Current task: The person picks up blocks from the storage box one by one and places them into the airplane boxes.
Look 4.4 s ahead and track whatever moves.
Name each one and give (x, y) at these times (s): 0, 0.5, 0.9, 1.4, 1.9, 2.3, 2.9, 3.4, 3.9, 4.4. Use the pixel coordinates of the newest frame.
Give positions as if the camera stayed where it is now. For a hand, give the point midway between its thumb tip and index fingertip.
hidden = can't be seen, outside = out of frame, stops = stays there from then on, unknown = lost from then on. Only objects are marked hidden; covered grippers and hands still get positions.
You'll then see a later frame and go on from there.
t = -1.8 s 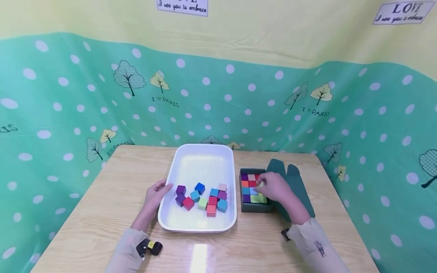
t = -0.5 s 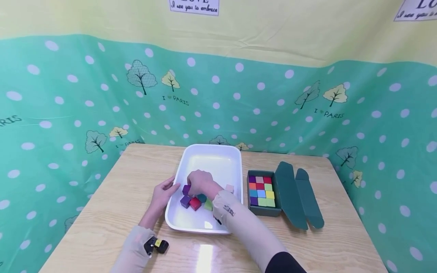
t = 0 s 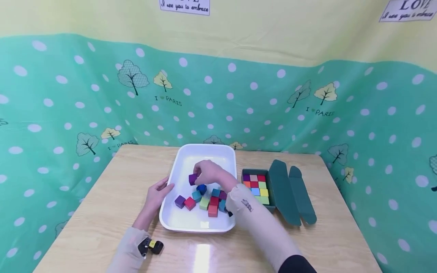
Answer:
purple block: (193, 179) (235, 168) (247, 167) (248, 172) stops
dark blue block: (201, 189) (201, 189) (201, 189) (201, 189) (201, 189) (201, 189) (201, 189) (200, 187) (198, 182) (215, 161)
right hand: (192, 182) (234, 170) (247, 169) (248, 173) (247, 175) (248, 178) (212, 168) (199, 188) (196, 186) (212, 163)

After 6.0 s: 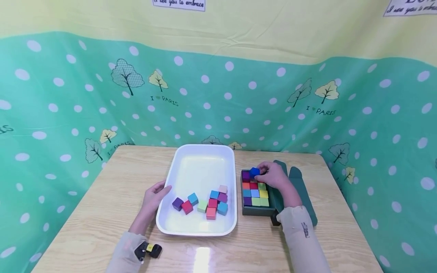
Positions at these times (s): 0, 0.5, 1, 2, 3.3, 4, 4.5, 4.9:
pale pink block: (223, 190) (223, 190) (223, 190) hidden (239, 164) (260, 164) (262, 169) (263, 172)
right hand: (254, 173) (253, 175) (254, 178) (215, 187) (234, 167) (257, 166) (262, 172) (262, 174)

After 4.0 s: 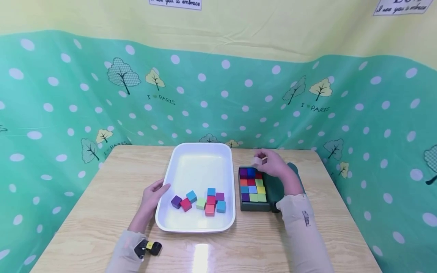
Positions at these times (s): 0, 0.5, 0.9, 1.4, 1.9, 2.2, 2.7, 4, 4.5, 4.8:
pale pink block: (257, 161) (259, 166) (260, 169) stops
violet block: (177, 202) (177, 202) (177, 202) (177, 202) (177, 202) (177, 202) (177, 202) (175, 198) (186, 182) (210, 172)
right hand: (254, 163) (259, 169) (259, 171) (259, 171) (257, 173) (259, 174) (220, 173) (173, 200) (184, 186) (208, 175)

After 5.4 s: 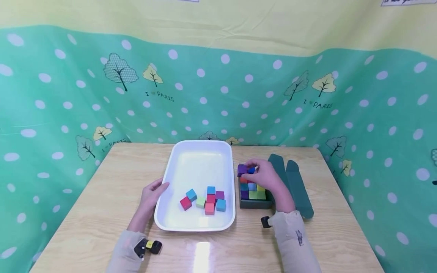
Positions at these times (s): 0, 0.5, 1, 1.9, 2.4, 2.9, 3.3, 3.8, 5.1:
teal block: (191, 195) (191, 195) (191, 195) (191, 195) (191, 195) (191, 195) (189, 193) (194, 180) (256, 172)
right hand: (240, 172) (244, 175) (244, 177) (237, 178) (185, 183) (184, 196) (187, 197) (188, 184) (254, 173)

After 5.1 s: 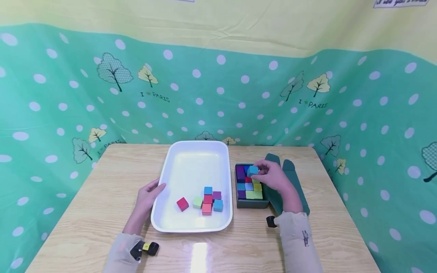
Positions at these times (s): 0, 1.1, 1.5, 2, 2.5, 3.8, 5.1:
red block: (182, 204) (182, 204) (182, 204) (182, 204) (182, 204) (218, 170) (259, 176)
right hand: (250, 173) (248, 177) (248, 178) (243, 171) (179, 192) (216, 174) (259, 176)

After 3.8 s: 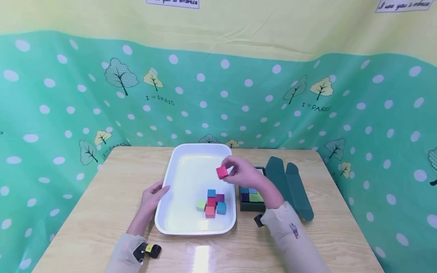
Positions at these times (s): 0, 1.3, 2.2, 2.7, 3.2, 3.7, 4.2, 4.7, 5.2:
red block: (222, 172) (262, 178) (260, 178) (260, 178) (260, 178) (260, 178) hidden hidden hidden
cyan blue block: (211, 193) (211, 193) (211, 193) hidden hidden hidden (223, 177) (245, 178) (246, 182)
right hand: (220, 176) (262, 179) unknown

